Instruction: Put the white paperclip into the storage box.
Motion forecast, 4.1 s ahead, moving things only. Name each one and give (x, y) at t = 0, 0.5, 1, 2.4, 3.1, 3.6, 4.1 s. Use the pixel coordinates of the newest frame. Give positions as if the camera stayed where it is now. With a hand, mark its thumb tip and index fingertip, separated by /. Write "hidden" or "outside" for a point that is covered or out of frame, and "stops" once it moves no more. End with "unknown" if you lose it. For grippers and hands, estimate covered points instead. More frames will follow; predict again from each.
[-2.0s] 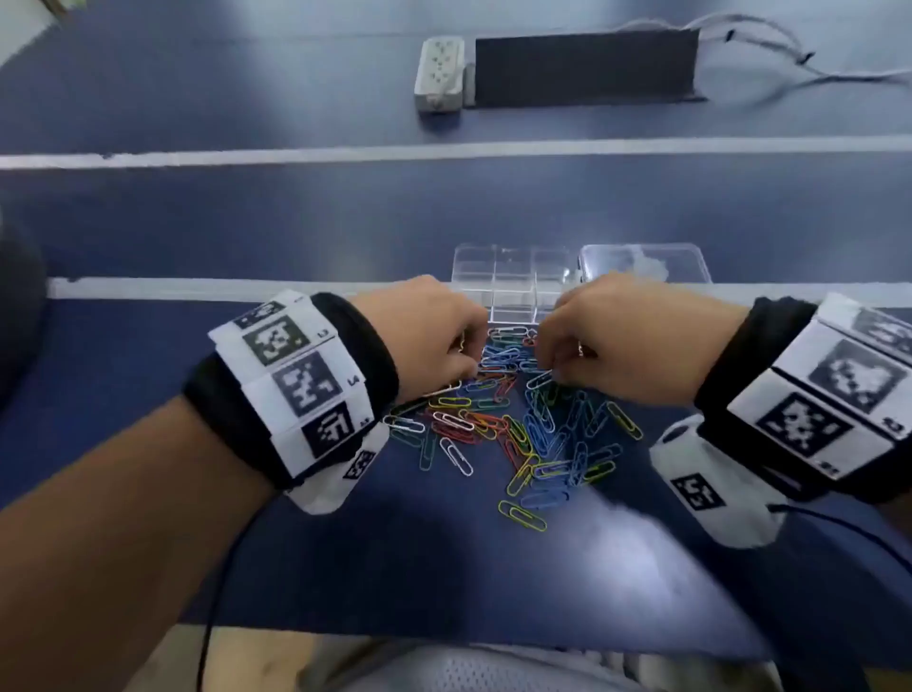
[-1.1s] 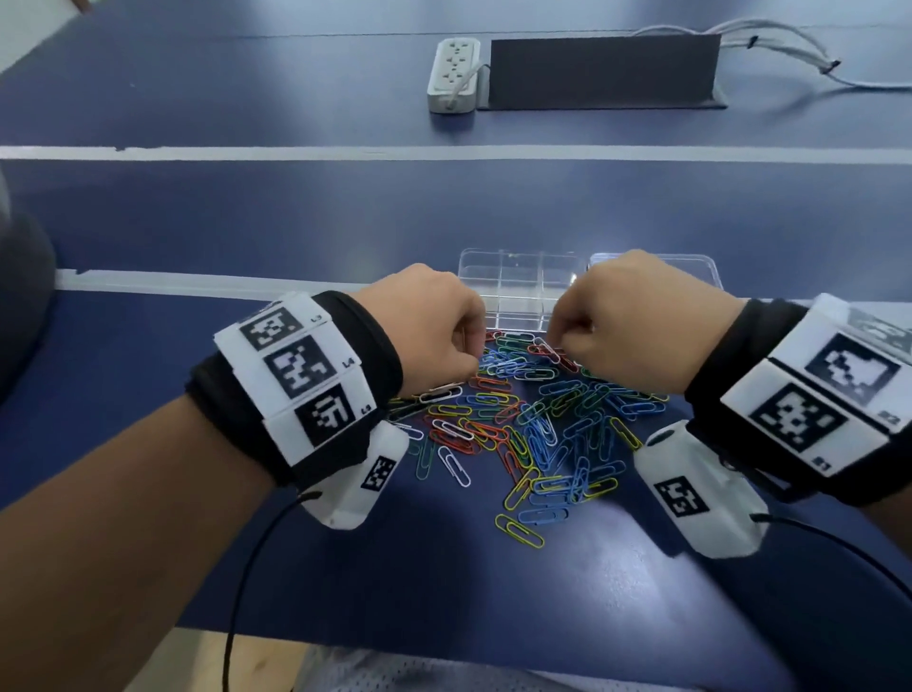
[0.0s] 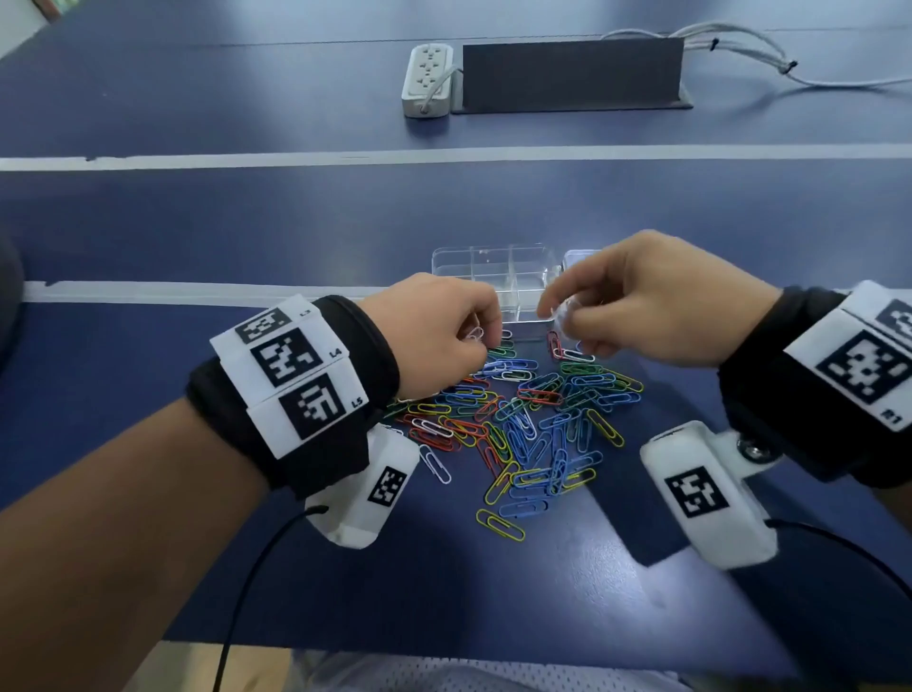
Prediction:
bunch of white paperclips: hidden (624, 327) (599, 325) (608, 304) (566, 284) (563, 280) (545, 284)
left hand: (476, 334)/(500, 343) (508, 366)/(488, 360) (485, 361)/(485, 357) (512, 288)/(513, 290) (529, 267)/(540, 255) (510, 295)/(488, 278) (512, 285)/(495, 283)
right hand: (570, 320)/(541, 326) (559, 299)/(594, 319) (574, 332)/(566, 344) (579, 318)/(575, 330) (553, 278)/(538, 282) (546, 273)/(546, 269) (526, 277)/(530, 283)

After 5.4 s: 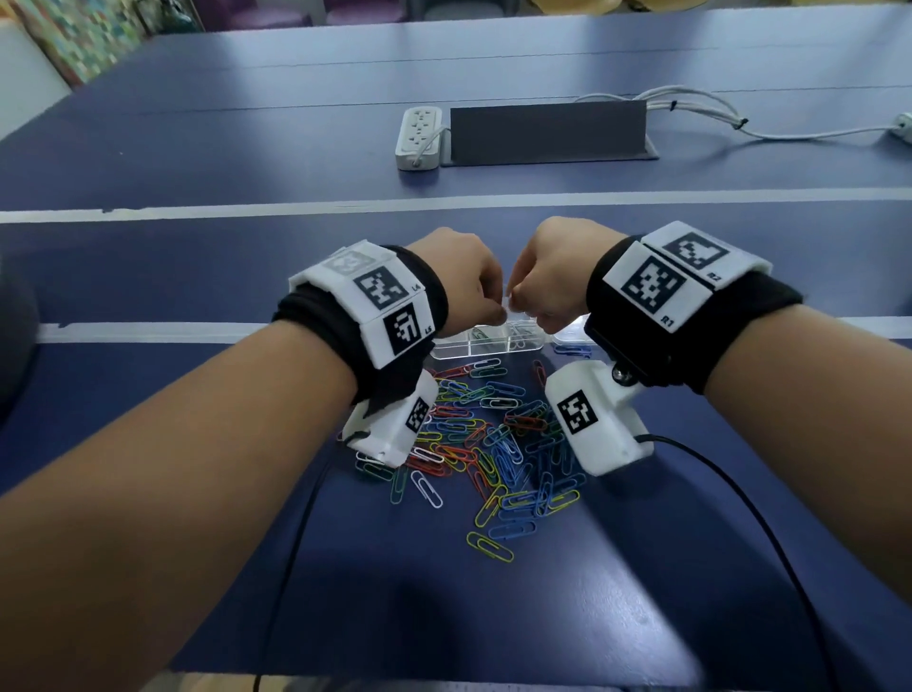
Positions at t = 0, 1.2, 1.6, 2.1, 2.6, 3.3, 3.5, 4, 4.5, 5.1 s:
white paperclip: hidden (389, 391) (404, 378) hidden hidden (417, 362) (387, 360) (370, 380) (371, 387) (371, 378)
left hand: (510, 304)/(498, 304) (394, 385)/(388, 371) (405, 373)/(406, 349) (409, 376)/(408, 377) (404, 358)/(417, 356) (413, 353)/(418, 352) (381, 351)/(403, 346) (379, 384)/(380, 376) (374, 382)/(358, 385) (370, 392)/(365, 373)
right hand: (516, 295)/(515, 301) (489, 354)/(492, 360) (490, 363)/(469, 378) (494, 385)/(512, 396) (452, 372)/(448, 374) (435, 363)/(408, 363) (411, 353)/(389, 378) (398, 403)/(412, 393) (402, 416)/(415, 391) (456, 334)/(477, 338)

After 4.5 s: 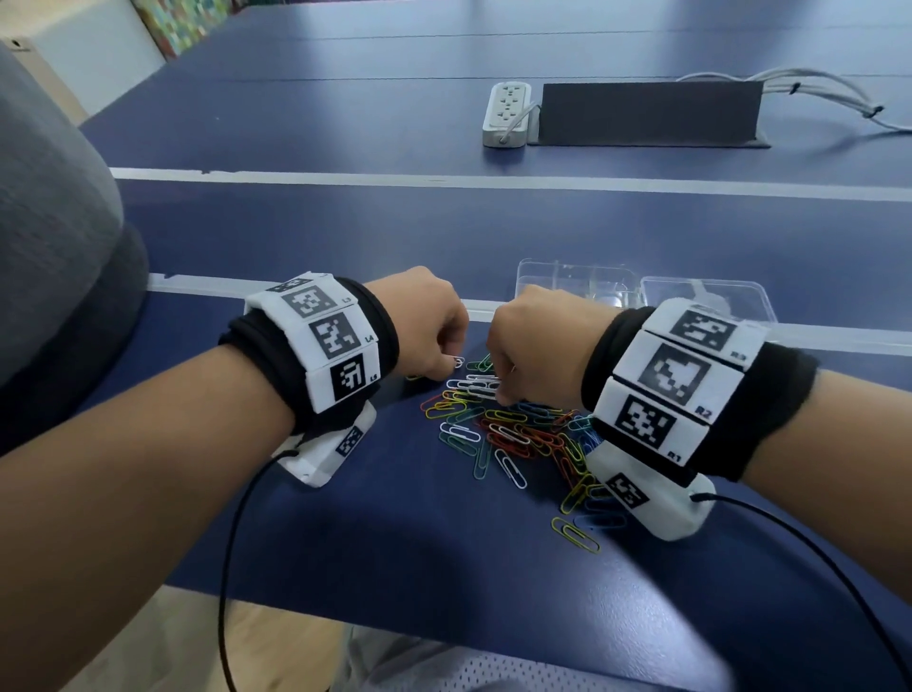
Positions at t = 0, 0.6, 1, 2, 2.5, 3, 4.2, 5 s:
white paperclip: (457, 361) (458, 351) (496, 296) hidden hidden hidden hidden hidden
bunch of white paperclips: hidden hidden hidden hidden hidden hidden (492, 393) (517, 403)
left hand: (459, 357)/(446, 357) (454, 365)/(454, 346) (500, 303)/(515, 311) (634, 286)/(648, 280) (540, 301)/(531, 304) (486, 378)/(470, 364) (449, 377)/(467, 400) (467, 405)/(465, 410)
right hand: (487, 392)/(500, 370) (553, 315)/(575, 321) (599, 303)/(628, 300) (659, 378)/(650, 380) (622, 299)/(624, 303) (507, 344)/(509, 352) (487, 390)/(482, 389) (517, 399)/(484, 422)

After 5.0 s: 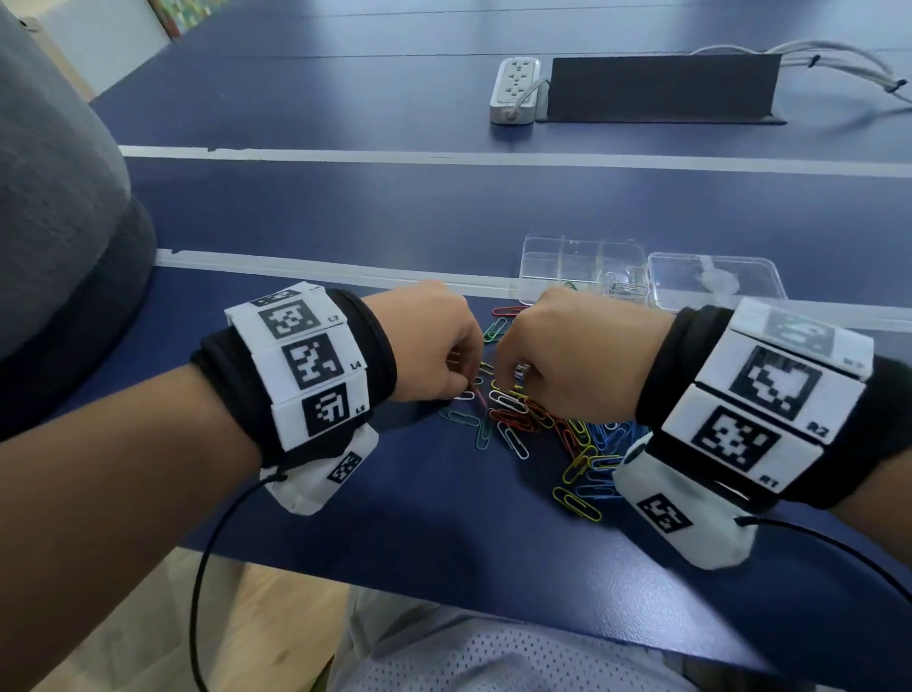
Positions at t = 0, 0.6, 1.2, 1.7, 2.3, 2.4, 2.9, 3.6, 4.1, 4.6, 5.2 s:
white paperclip: (513, 439) (513, 439) (513, 439) (513, 439) (513, 439) (513, 439) (513, 439) (527, 427) (526, 408) (555, 361) hidden
bunch of white paperclips: (520, 374) (498, 385) (638, 276) hidden hidden hidden hidden hidden hidden hidden hidden
white paperclip: hidden hidden (601, 413) (601, 413) (601, 413) (601, 413) (601, 413) hidden hidden (612, 373) hidden
left hand: (470, 377)/(468, 383) (465, 381)/(453, 387) (554, 288)/(579, 285) (619, 255)/(629, 247) (618, 254)/(657, 249) (610, 246)/(651, 258) (565, 341)/(557, 337) (525, 422)/(516, 427) (528, 399)/(529, 398) (546, 350)/(550, 361) (624, 258)/(629, 258)
right hand: (520, 368)/(487, 392) (502, 368)/(537, 372) (639, 264)/(619, 274) (642, 255)/(615, 255) (684, 264)/(640, 261) (687, 260)/(633, 266) (650, 268)/(605, 281) (585, 388)/(621, 388) (600, 399)/(603, 400) (615, 392)/(604, 371) (643, 263)/(627, 269)

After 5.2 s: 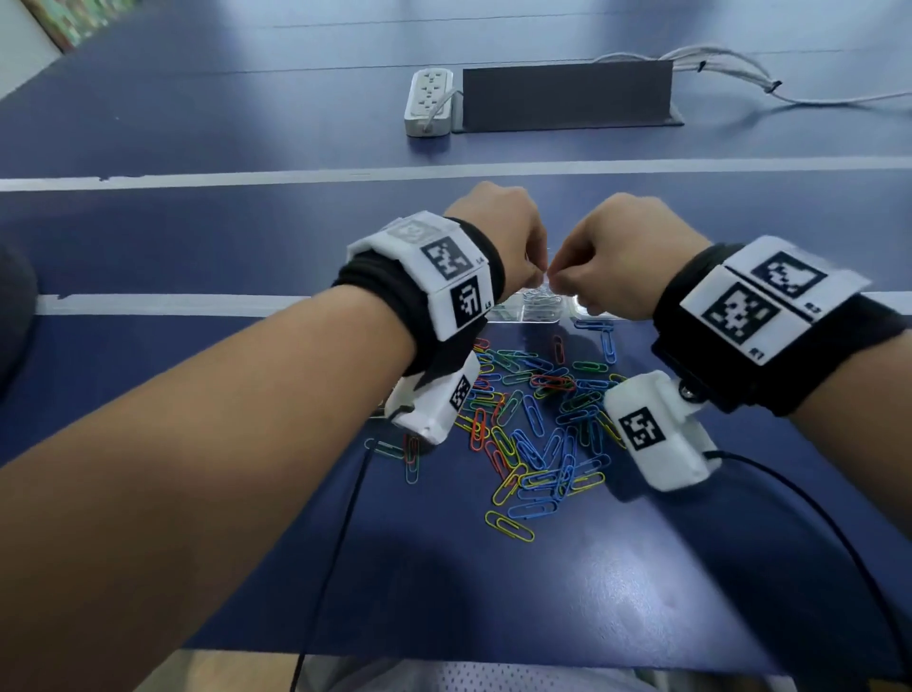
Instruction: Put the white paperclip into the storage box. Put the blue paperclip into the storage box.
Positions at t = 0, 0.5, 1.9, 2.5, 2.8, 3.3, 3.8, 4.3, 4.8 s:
bunch of blue paperclips: hidden hidden hidden hidden (582, 342) hidden hidden hidden (634, 331)
left hand: (540, 269)/(546, 268) (543, 277)/(552, 268) (483, 345)/(484, 344) (482, 342)/(486, 342) (480, 327)/(506, 337) (495, 338)/(511, 340) (555, 352)/(556, 340) (547, 343)/(542, 345) (553, 314)/(562, 331)
right hand: (557, 273)/(543, 279) (567, 281)/(540, 290) (585, 317)/(564, 316) (585, 332)/(567, 327) (594, 322)/(590, 340) (593, 334)/(555, 331) (599, 350)/(594, 340) (612, 354)/(594, 354) (626, 332)/(588, 346)

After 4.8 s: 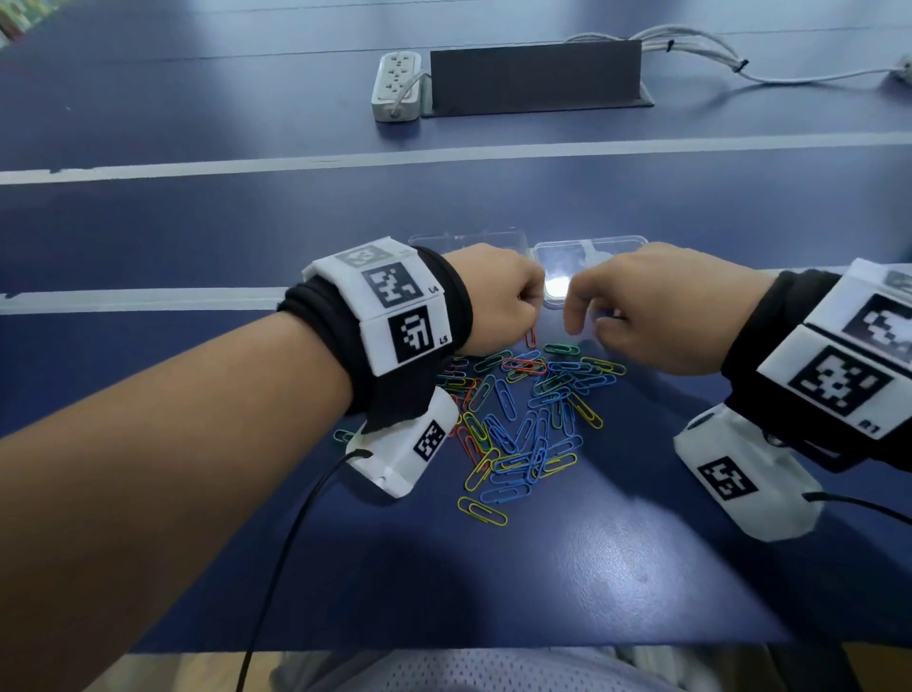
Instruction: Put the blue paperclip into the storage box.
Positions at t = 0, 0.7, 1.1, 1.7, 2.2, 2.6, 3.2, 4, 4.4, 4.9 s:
bunch of blue paperclips: (604, 311) (610, 337) (609, 370) (608, 363) (503, 256) (457, 248) (423, 287) stops
left hand: (523, 296)/(533, 313) (540, 337)/(537, 338) (537, 352)/(539, 341) (496, 257)/(512, 250) (444, 248)/(463, 257) (443, 260)/(462, 222) (403, 261)/(408, 224) (413, 336)/(381, 332) (402, 325)/(403, 314) (410, 350)/(402, 336)
right hand: (596, 312)/(560, 328) (580, 352)/(582, 360) (591, 377)/(565, 371) (601, 386)/(566, 368) (512, 257)/(485, 272) (464, 238)/(444, 236) (415, 256)/(403, 245) (473, 310)/(474, 315) (478, 321)/(464, 329) (480, 330)/(458, 337)

